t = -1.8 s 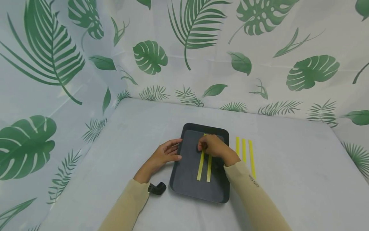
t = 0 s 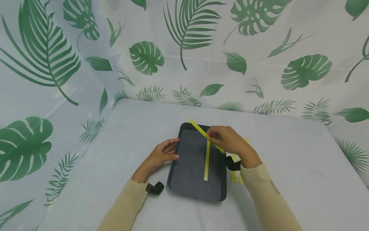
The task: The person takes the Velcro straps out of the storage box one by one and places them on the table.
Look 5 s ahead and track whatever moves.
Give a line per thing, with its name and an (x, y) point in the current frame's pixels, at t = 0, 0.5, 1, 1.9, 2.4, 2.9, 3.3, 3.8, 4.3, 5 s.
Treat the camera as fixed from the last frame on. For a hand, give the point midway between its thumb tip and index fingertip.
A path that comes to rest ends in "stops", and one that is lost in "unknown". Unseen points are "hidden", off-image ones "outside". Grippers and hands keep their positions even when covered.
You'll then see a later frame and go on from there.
yellow Velcro strap: (208, 137) (223, 135) (238, 142) (263, 156) (265, 162) (264, 163) (260, 161) stops
right hand: (214, 139) (226, 135) (238, 142) (262, 155) (264, 160) (265, 162) (263, 157) (250, 150) (235, 145) (218, 145)

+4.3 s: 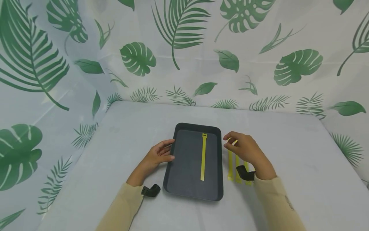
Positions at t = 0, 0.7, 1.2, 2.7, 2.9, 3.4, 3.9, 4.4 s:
yellow Velcro strap: (204, 157) (204, 157) (204, 157) (202, 156) (202, 151) (201, 143) (201, 138) (207, 139)
right hand: (230, 144) (213, 144) (210, 147) (210, 150) (210, 148) (208, 142) (207, 138) (212, 137)

